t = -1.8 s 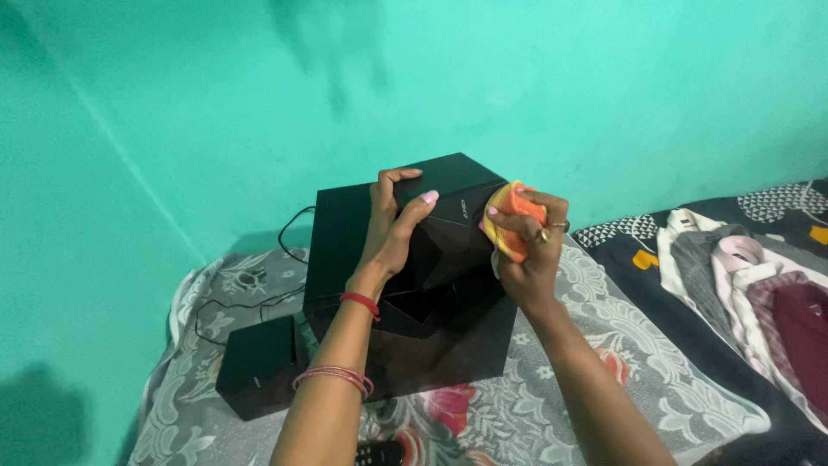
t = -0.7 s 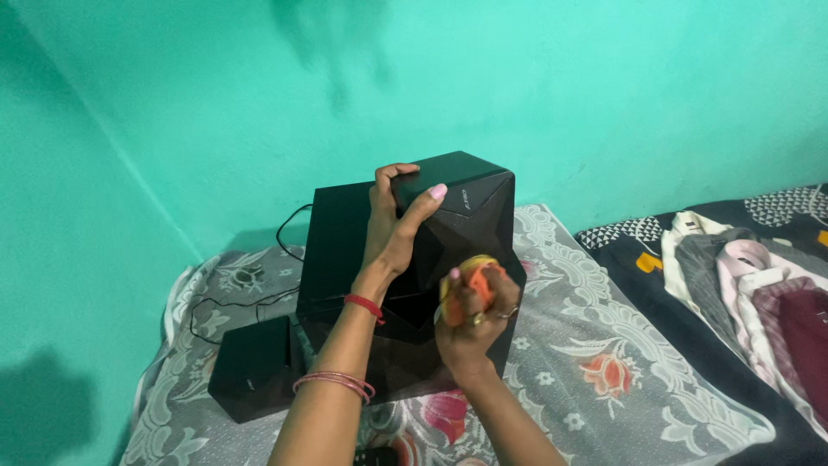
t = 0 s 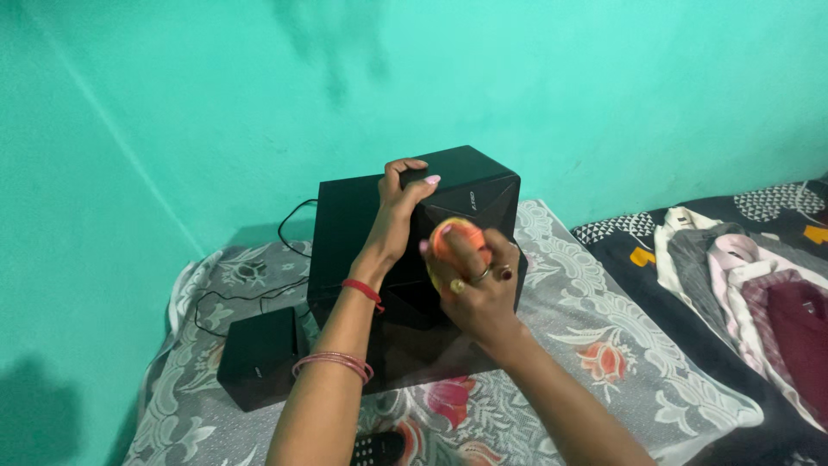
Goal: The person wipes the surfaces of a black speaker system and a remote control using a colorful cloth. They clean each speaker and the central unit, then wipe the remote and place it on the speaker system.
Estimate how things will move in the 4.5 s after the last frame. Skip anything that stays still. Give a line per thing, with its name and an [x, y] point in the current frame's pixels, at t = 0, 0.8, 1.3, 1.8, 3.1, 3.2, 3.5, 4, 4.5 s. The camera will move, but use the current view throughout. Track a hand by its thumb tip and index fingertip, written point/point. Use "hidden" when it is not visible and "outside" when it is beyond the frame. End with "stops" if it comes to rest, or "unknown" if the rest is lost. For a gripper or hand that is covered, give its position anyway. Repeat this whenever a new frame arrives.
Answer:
colorful cloth: [457, 243] [495, 185] [480, 236] [515, 225] [511, 223] [511, 231] [479, 250] [444, 258] [524, 157]
small black speaker: [466, 207] [446, 206] [456, 203] [454, 209] [459, 205] [461, 206] [465, 208] [469, 206] [451, 200]
left hand: [429, 180]/[422, 167] [427, 185]/[419, 169] [426, 182]/[411, 164] [427, 184]/[413, 165] [413, 175]/[412, 163] [414, 176]/[412, 167] [425, 173]/[414, 157] [422, 182]/[416, 168] [406, 183]/[404, 163]
right hand: [434, 260]/[427, 251] [474, 192]/[478, 172] [452, 245]/[462, 228] [505, 223]/[519, 206] [521, 200]/[519, 200] [517, 210]/[518, 209] [464, 270]/[465, 247] [427, 285]/[421, 272] [516, 168]/[506, 150]

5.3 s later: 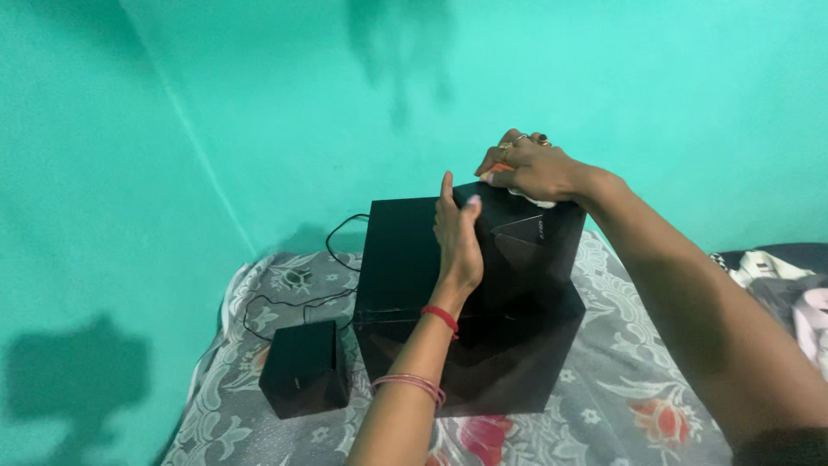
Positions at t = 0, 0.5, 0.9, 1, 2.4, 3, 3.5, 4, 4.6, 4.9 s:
colorful cloth: [512, 179] [502, 197] [507, 169] [502, 169] [542, 199] [559, 193] [570, 263] [512, 221] [518, 275] [514, 226]
small black speaker: [521, 239] [520, 246] [525, 231] [520, 230] [497, 229] [507, 234] [485, 219] [496, 229] [499, 231] [485, 227]
left hand: [472, 199]/[445, 173] [447, 205]/[451, 205] [454, 208]/[455, 211] [499, 221]/[441, 179] [475, 230]/[463, 184] [491, 232]/[473, 185] [522, 207]/[450, 184] [500, 193]/[495, 175] [510, 193]/[492, 177] [495, 190]/[483, 172]
right hand: [485, 178]/[481, 170] [485, 217]/[470, 206] [480, 168]/[477, 163] [481, 172]/[477, 165] [551, 194]/[531, 187] [564, 188]/[548, 172] [585, 275]/[570, 240] [496, 255]/[480, 231] [521, 308]/[506, 294] [496, 268]/[480, 240]

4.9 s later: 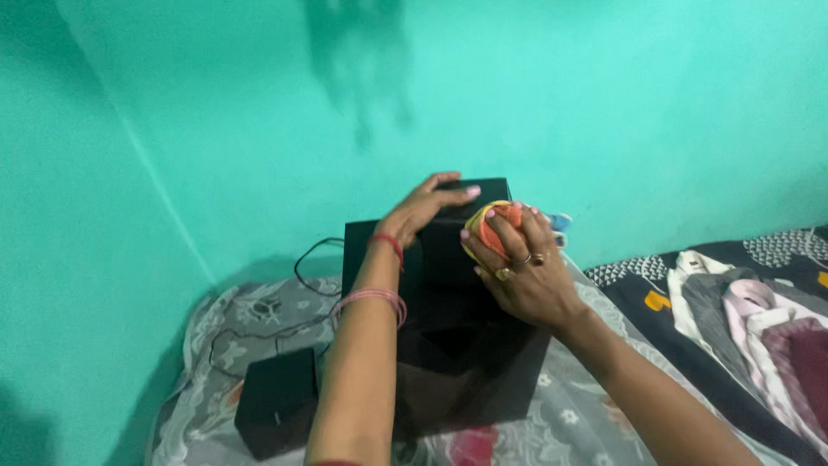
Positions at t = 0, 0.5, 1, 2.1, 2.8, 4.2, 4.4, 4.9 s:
colorful cloth: [498, 228] [472, 225] [481, 261] [580, 269] [532, 189] [572, 230] [568, 247] [557, 236]
small black speaker: [466, 233] [471, 227] [479, 231] [467, 209] [474, 222] [478, 183] [509, 196] [500, 201]
left hand: [475, 195]/[458, 180] [479, 197]/[457, 179] [487, 203]/[460, 179] [443, 195]/[439, 200] [455, 229]/[437, 209] [420, 192]/[479, 192] [445, 189]/[487, 188] [490, 151]/[422, 158]
right hand: [483, 271]/[467, 243] [457, 282]/[428, 250] [493, 313]/[469, 296] [588, 262]/[589, 220] [539, 184]/[524, 170] [577, 192]/[565, 182] [565, 198]/[537, 189] [517, 242]/[545, 178]

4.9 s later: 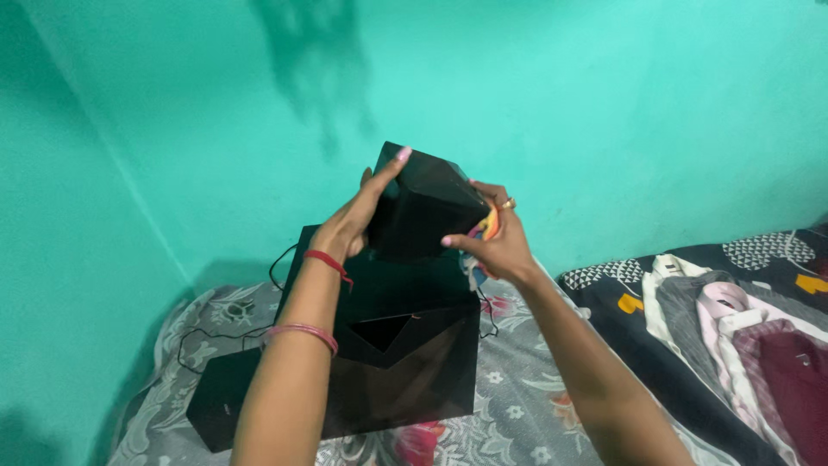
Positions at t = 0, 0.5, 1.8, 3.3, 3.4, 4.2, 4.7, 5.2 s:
colorful cloth: [481, 237] [495, 237] [452, 214] [272, 402] [276, 405] [299, 251] [414, 255] [398, 242]
small black speaker: [424, 205] [435, 209] [405, 201] [415, 194] stops
small black speaker: [222, 399] [222, 399] [222, 399] [225, 393] [225, 395] [172, 272] [331, 270] [333, 261]
left hand: [404, 159]/[363, 167] [421, 213]/[406, 156] [403, 216]/[367, 168] [232, 374]/[216, 366] [225, 377]/[226, 368] [216, 234]/[220, 213] [344, 258]/[317, 244] [312, 204]/[323, 209]
right hand: [443, 243]/[471, 184] [470, 238]/[491, 182] [428, 228]/[441, 172] [256, 417]/[283, 393] [258, 419]/[285, 395] [276, 245]/[307, 218] [392, 244]/[403, 226] [396, 232]/[415, 196]

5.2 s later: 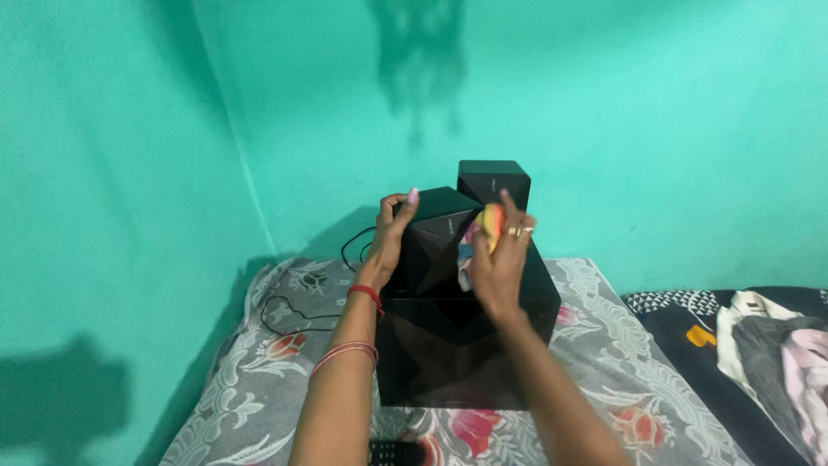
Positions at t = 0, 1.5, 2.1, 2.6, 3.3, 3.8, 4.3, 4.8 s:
colorful cloth: [481, 237] [462, 253] [432, 243] [494, 256] [468, 237] [482, 271] [463, 264] [422, 294]
left hand: [414, 194]/[413, 201] [426, 219]/[414, 205] [423, 219]/[412, 207] [434, 241]/[404, 199] [420, 206]/[411, 196] [422, 202]/[399, 194] [429, 205]/[403, 198] [435, 213]/[414, 198]
right hand: [481, 228]/[503, 198] [459, 257]/[454, 238] [430, 256]/[423, 231] [489, 246]/[491, 227] [464, 244]/[456, 226] [474, 278]/[475, 253] [454, 275]/[455, 252] [418, 313]/[404, 292]

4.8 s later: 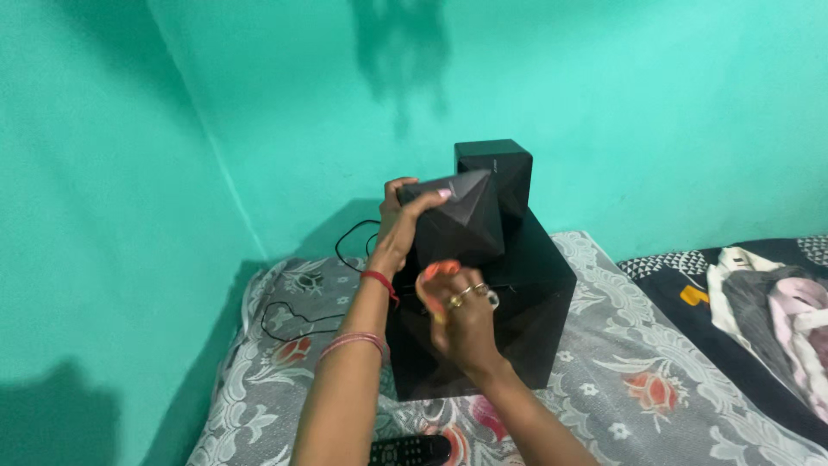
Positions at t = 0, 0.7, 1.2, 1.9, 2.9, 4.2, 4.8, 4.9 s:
colorful cloth: [437, 283] [448, 251] [449, 287] [431, 318] [528, 245] [475, 268] [434, 287] [455, 274]
left hand: [440, 196]/[413, 182] [439, 209]/[419, 190] [443, 214]/[418, 191] [438, 216]/[420, 192] [429, 214]/[419, 193] [419, 185]/[423, 187] [415, 190]/[425, 185] [415, 192]/[423, 186]
right hand: [434, 303]/[420, 283] [442, 268]/[429, 245] [442, 306]/[423, 290] [433, 348]/[409, 328] [522, 231]/[525, 217] [465, 278]/[459, 256] [432, 307]/[411, 294] [446, 288]/[431, 275]

